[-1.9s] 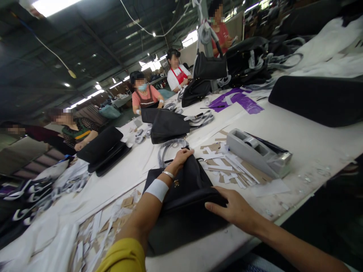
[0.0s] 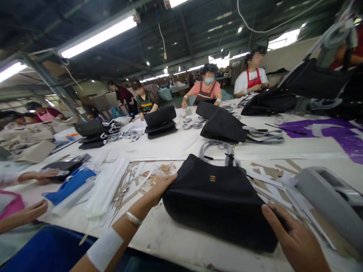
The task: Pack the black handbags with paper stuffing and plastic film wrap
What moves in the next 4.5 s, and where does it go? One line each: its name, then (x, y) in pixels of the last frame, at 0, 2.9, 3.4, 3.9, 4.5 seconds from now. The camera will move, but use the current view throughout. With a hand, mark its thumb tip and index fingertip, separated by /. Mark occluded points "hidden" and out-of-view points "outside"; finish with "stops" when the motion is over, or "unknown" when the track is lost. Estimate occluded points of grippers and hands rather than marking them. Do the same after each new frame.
black handbag with gold clasp: (218, 198) hidden hidden (221, 200) (211, 186)

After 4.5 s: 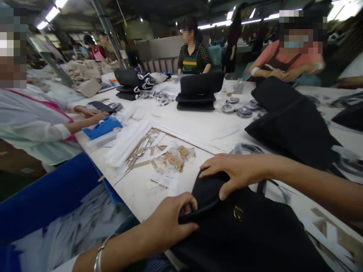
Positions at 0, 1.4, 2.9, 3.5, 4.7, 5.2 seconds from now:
black handbag with gold clasp: (244, 230) (221, 206) (221, 202) (240, 222) (258, 266) (269, 258)
left hand: (194, 229)/(196, 215) (199, 217)/(207, 218) (197, 194)/(202, 184) (203, 191)/(203, 193) (198, 215)/(214, 220) unknown
right hand: (222, 199)/(201, 176) (249, 190)/(235, 175) (209, 160)/(210, 161) (225, 170)/(219, 159) outside outside/(297, 251)

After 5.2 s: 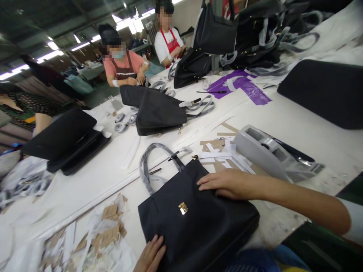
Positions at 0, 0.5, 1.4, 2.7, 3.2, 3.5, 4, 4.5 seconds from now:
black handbag with gold clasp: (196, 221) (192, 219) (191, 240) (186, 238) (110, 217) outside (172, 247) outside
right hand: (217, 190)/(199, 192) (210, 176)/(199, 179) (241, 240)/(226, 221) (201, 251)/(188, 234) (142, 269)/(150, 230) outside (203, 244)/(178, 238) (141, 247)/(126, 259)

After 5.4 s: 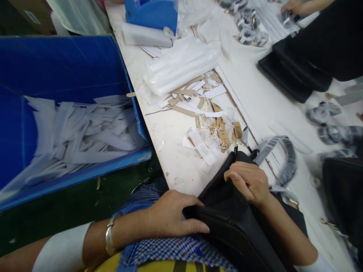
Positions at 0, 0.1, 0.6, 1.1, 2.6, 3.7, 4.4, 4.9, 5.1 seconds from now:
black handbag with gold clasp: (247, 219) (244, 219) (251, 220) (263, 226) (237, 220) outside outside outside (244, 244)
left hand: (208, 233)/(206, 212) (202, 225)/(201, 215) (220, 251)/(222, 220) (218, 233)/(216, 198) unknown
right hand: (230, 174)/(225, 183) (229, 175)/(225, 184) (220, 172)/(218, 183) (199, 168)/(201, 172) (195, 162)/(188, 153) outside outside outside outside

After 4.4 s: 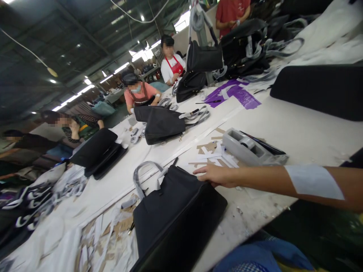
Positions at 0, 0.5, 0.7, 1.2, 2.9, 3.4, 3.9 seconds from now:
black handbag with gold clasp: (176, 219) (172, 227) (176, 225) (179, 223) hidden hidden hidden
right hand: (199, 181)/(191, 175) (215, 200)/(199, 185) (203, 197)/(204, 187) (198, 185)/(203, 181) outside/(93, 266) outside (31, 248)/(38, 237)

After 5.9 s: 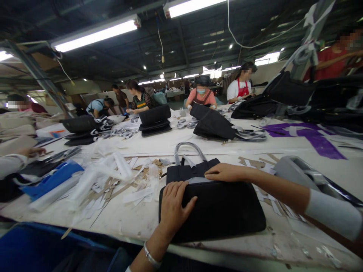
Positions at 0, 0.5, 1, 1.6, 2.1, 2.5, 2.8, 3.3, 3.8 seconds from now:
white translucent wrap strip: (201, 181) (205, 179) (203, 180) (228, 176) hidden hidden hidden hidden hidden
left hand: (193, 196)/(189, 183) (193, 196)/(189, 183) (193, 197)/(189, 184) (192, 196)/(188, 183) (192, 194)/(188, 183) (178, 196)/(170, 178) (172, 203)/(161, 188) (170, 202)/(161, 190) (167, 196)/(165, 186)
right hand: (207, 178)/(205, 179) (223, 166)/(221, 168) (221, 184)/(218, 183) (267, 171)/(257, 163) (242, 182)/(231, 177) (253, 182)/(242, 179) (242, 191)/(243, 179) (240, 191)/(242, 182) (237, 188)/(238, 183)

